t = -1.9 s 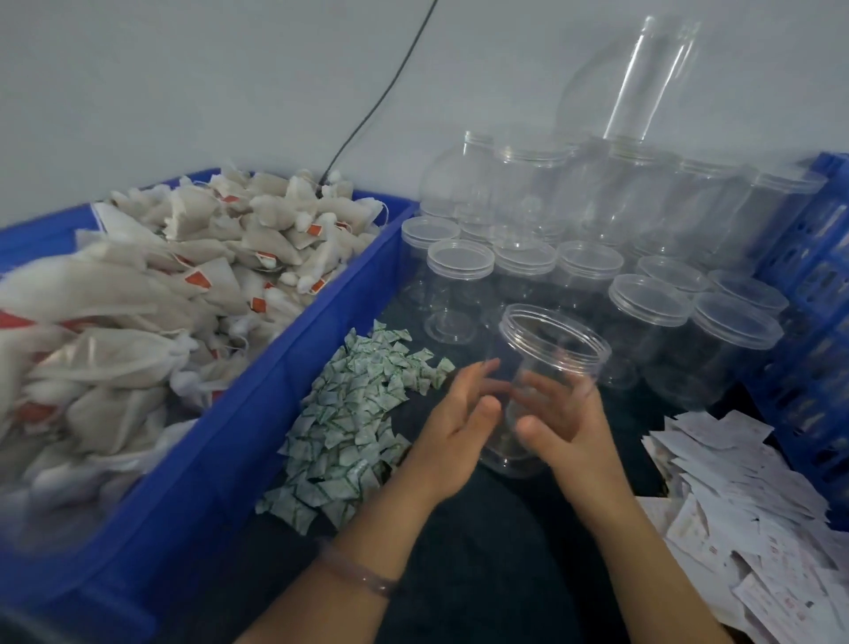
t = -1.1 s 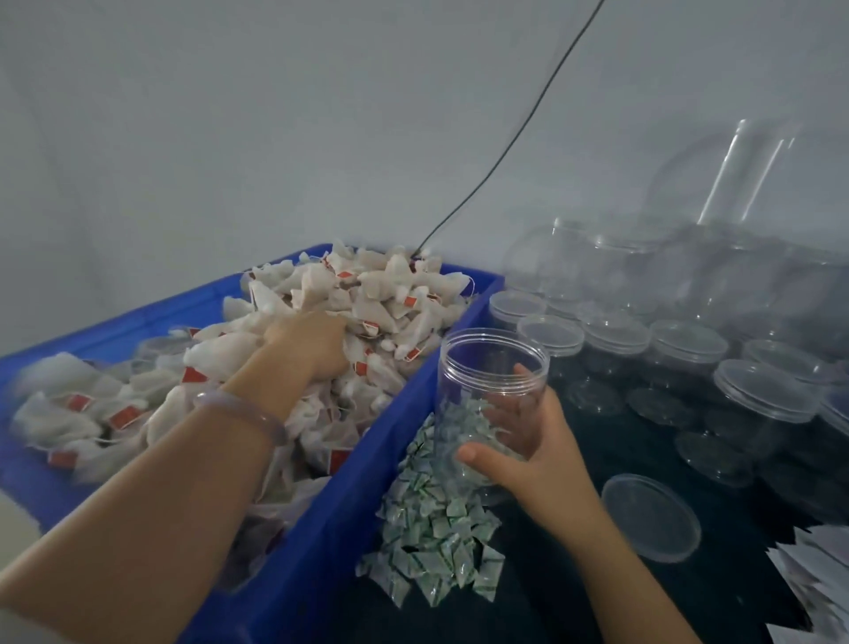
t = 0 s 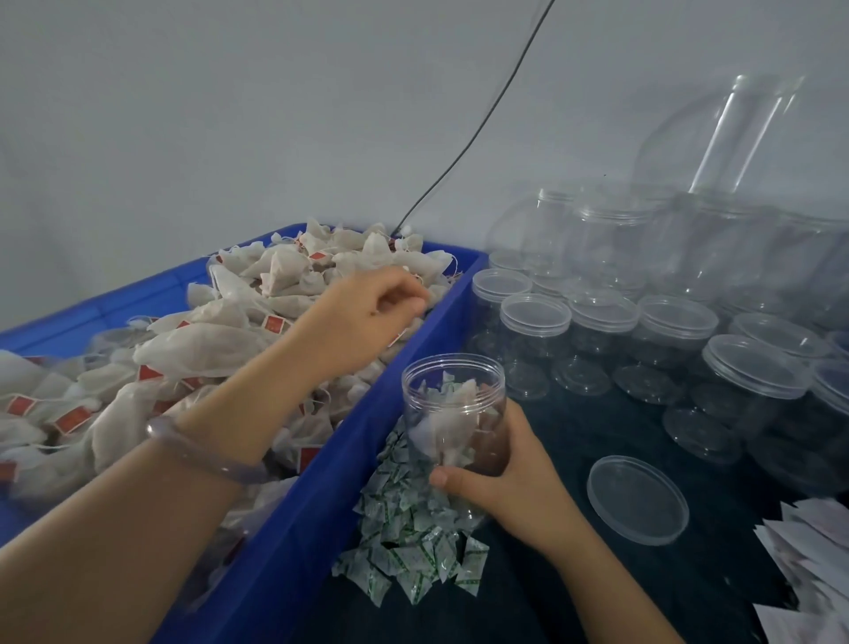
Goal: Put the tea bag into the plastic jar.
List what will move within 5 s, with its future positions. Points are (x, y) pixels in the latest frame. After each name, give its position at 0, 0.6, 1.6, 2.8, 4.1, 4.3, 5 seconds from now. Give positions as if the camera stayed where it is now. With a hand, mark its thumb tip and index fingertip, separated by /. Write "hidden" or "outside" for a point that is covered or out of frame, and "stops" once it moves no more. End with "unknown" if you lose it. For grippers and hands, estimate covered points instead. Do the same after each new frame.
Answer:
clear plastic jar: (455, 436) (454, 441) (459, 441) (454, 444) stops
white tea bag with red tag: hidden hidden (446, 347) (454, 445) hidden hidden hidden
left hand: (424, 302)/(439, 302) (354, 373)/(353, 364) (455, 332)/(467, 318) (314, 329)/(311, 328) (437, 328)/(463, 319) (329, 357)/(335, 354) (342, 369)/(326, 360)
right hand: (426, 487)/(454, 394) (426, 492)/(451, 400) (434, 491)/(460, 394) (432, 496)/(456, 395) (417, 505)/(450, 396) (420, 505)/(454, 398) (424, 503)/(452, 395)

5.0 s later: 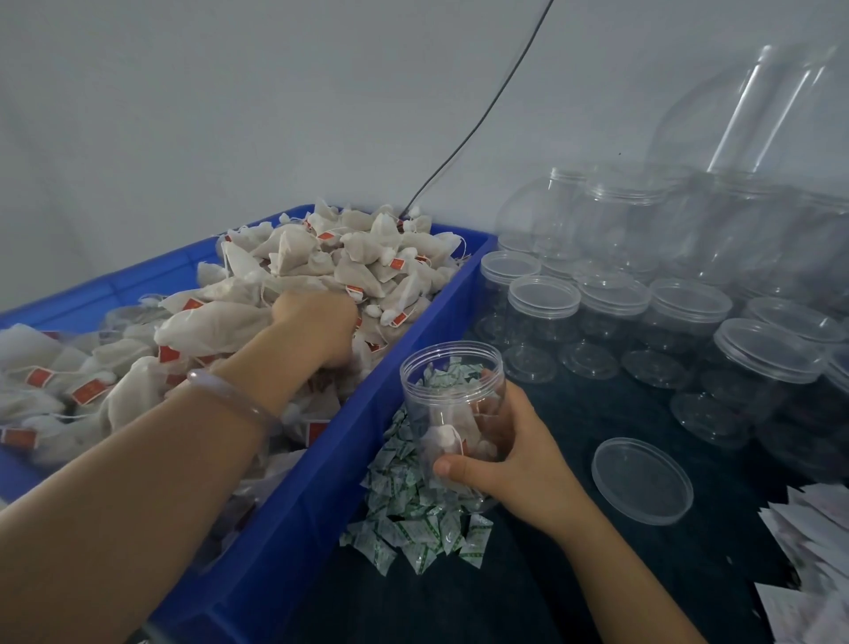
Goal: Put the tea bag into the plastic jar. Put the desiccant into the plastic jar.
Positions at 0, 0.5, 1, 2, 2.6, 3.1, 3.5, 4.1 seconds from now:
clear plastic jar: (455, 424) (457, 423) (455, 424) (459, 421) (583, 443) (594, 485) stops
white tea bag with red tag: hidden hidden hidden (453, 375) (589, 435) (609, 465) stops
left hand: (349, 348)/(333, 339) (469, 332)/(481, 312) (363, 359)/(369, 372) (478, 374)/(480, 369) (623, 382)/(591, 413) (463, 411)/(459, 406) (476, 411)/(462, 415) (578, 348)/(595, 342)
right hand: (429, 477)/(458, 373) (432, 475)/(461, 375) (430, 476)/(459, 378) (435, 475)/(464, 374) (536, 490)/(591, 394) (553, 540)/(609, 435) (551, 539)/(606, 441) (552, 532)/(604, 439)

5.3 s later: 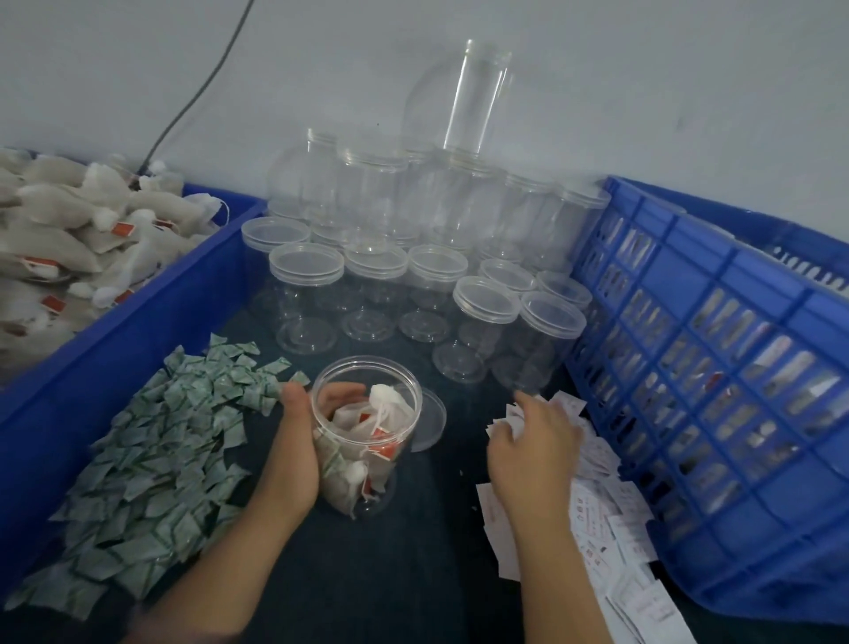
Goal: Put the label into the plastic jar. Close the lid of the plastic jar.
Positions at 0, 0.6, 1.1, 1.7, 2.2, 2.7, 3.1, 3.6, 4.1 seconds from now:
clear plastic jar: (362, 438) (363, 440) (363, 438) (363, 439) (362, 440) (365, 441) (358, 443) (347, 429) (347, 427)
clear plastic lid: (417, 418) (417, 418) (417, 418) (417, 418) (417, 418) (417, 418) (417, 418) (417, 418) (394, 384)
white tea bag with red tag: (382, 413) (383, 414) (384, 413) (385, 413) (384, 414) (386, 415) (378, 409) (368, 402) (372, 402)
white paper label with red print: hidden hidden (490, 422) (533, 431) (535, 430) (507, 385) (339, 386) (335, 424) (333, 425)
left hand: (284, 371)/(371, 395) (286, 377)/(368, 395) (289, 376)/(369, 395) (292, 379)/(368, 395) (293, 380)/(368, 396) (295, 383)/(369, 398) (298, 374)/(376, 381) (276, 375)/(351, 389) (280, 376)/(350, 386)
right hand: (499, 422)/(513, 392) (515, 437)/(500, 463) (486, 412)/(494, 425) (539, 405)/(559, 413) (558, 413)/(555, 406) (531, 383)/(533, 371) (351, 361)/(340, 358) (415, 364)/(423, 353) (401, 368)/(402, 325)

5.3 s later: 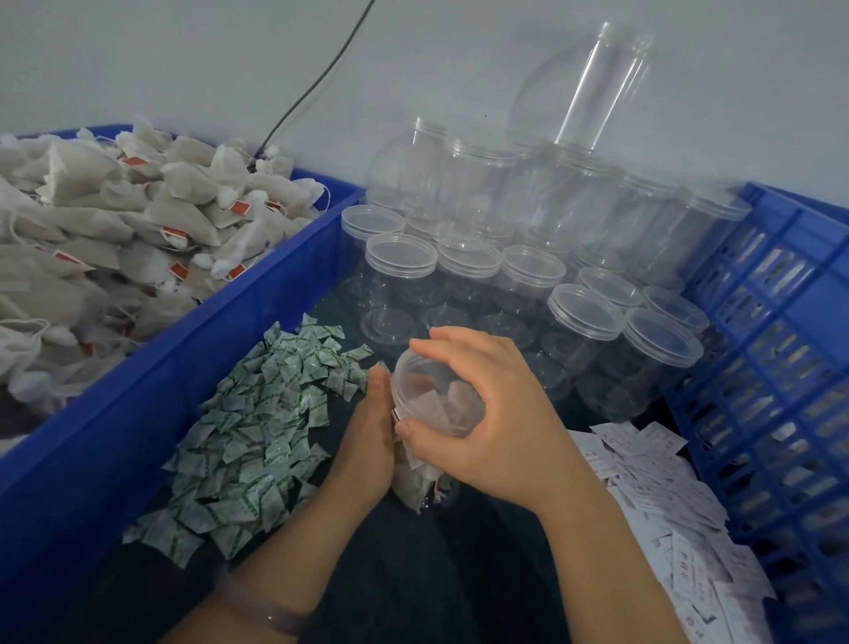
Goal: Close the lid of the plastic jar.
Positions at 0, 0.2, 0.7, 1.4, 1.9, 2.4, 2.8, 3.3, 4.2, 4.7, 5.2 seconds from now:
clear plastic lid: (439, 389) (438, 390) (440, 390) (447, 392) (472, 383) (449, 398) (447, 402) (443, 408) (455, 411) (449, 407) (445, 410)
white paper label with red print: (422, 422) (422, 423) (422, 417) (427, 427) (429, 439) (429, 429) (431, 430) (430, 429) (427, 437) (426, 426) (422, 434)
left hand: (383, 367)/(444, 384) (384, 365)/(451, 382) (379, 354)/(444, 361) (382, 359)/(456, 378) (388, 364)/(463, 389) (392, 364)/(461, 372) (395, 368)/(461, 373) (391, 368)/(457, 379) (383, 365)/(454, 389) stops
right hand: (395, 429)/(401, 337) (397, 429)/(403, 351) (402, 410)/(420, 356) (411, 410)/(417, 367) (426, 391)/(436, 328) (403, 430)/(402, 366) (401, 438)/(400, 376) (399, 440)/(396, 379) (427, 470)/(430, 365) (380, 440)/(406, 348) (405, 479)/(407, 361)

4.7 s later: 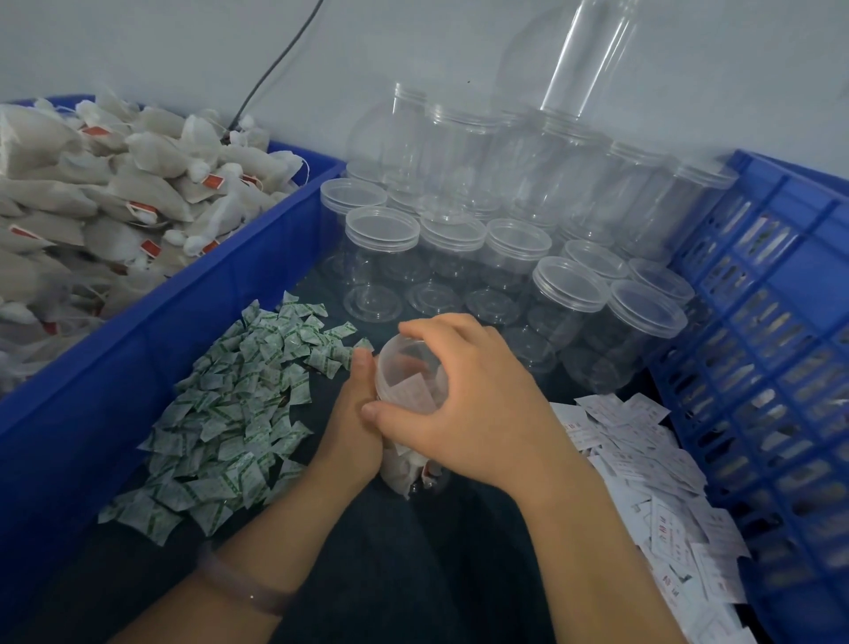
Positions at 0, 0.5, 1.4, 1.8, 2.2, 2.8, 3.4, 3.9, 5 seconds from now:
clear plastic jar: (418, 418) (417, 420) (407, 420) (431, 414) (430, 411) (433, 400) (434, 405) (434, 407) (438, 415)
clear plastic lid: (427, 378) (422, 381) (414, 380) (451, 362) (445, 362) (446, 358) (444, 370) (442, 368) (446, 382)
white paper label with red print: (407, 400) (404, 408) (396, 401) (417, 405) (412, 408) (410, 405) (413, 419) (407, 419) hidden
left hand: (362, 337)/(438, 364) (359, 340)/(433, 360) (354, 337)/(420, 360) (420, 356)/(456, 351) (465, 443)/(440, 351) (463, 450)/(437, 336) (463, 451)/(439, 345) (465, 441)/(437, 339) (477, 478)/(446, 362)
right hand: (358, 413)/(385, 321) (383, 451)/(385, 334) (358, 422)/(379, 333) (394, 388)/(411, 326) (390, 382)/(410, 315) (394, 374)/(412, 307) (384, 378)/(392, 317) (392, 412)/(394, 328) (377, 421)/(388, 334)

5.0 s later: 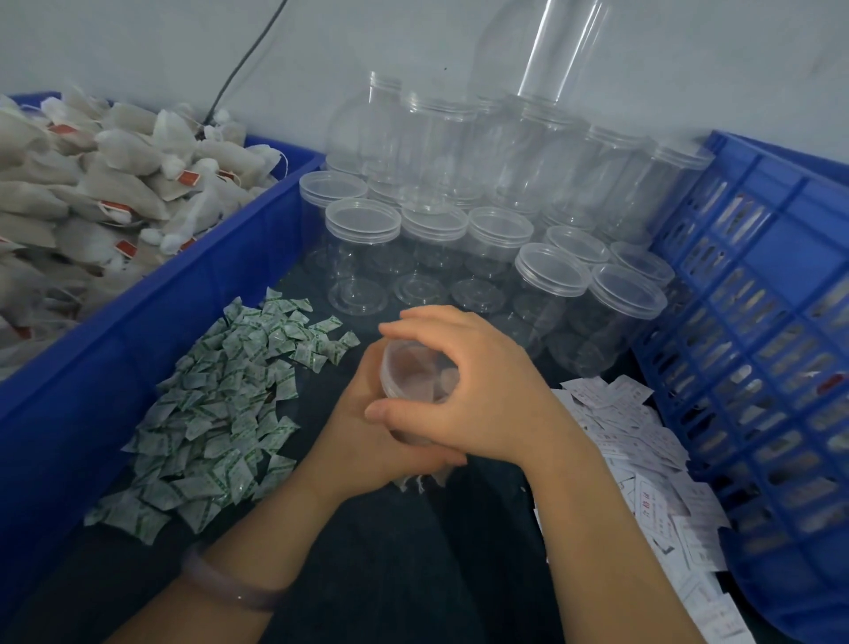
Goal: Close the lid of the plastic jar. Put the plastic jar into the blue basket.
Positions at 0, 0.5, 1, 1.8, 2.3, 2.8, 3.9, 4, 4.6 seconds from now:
clear plastic jar: (422, 404) (419, 401) (418, 401) (421, 405) (654, 448) outside outside outside (823, 212)
clear plastic lid: (427, 370) (423, 368) (425, 366) (430, 357) (690, 351) hidden outside outside outside
left hand: (462, 464)/(429, 351) (457, 452)/(431, 346) (455, 449)/(436, 345) (372, 339)/(426, 351) (588, 323)/(654, 349) unknown
right hand: (359, 411)/(368, 325) (360, 397)/(373, 320) (362, 388)/(380, 321) (457, 361)/(449, 336) (814, 360)/(735, 318) unknown

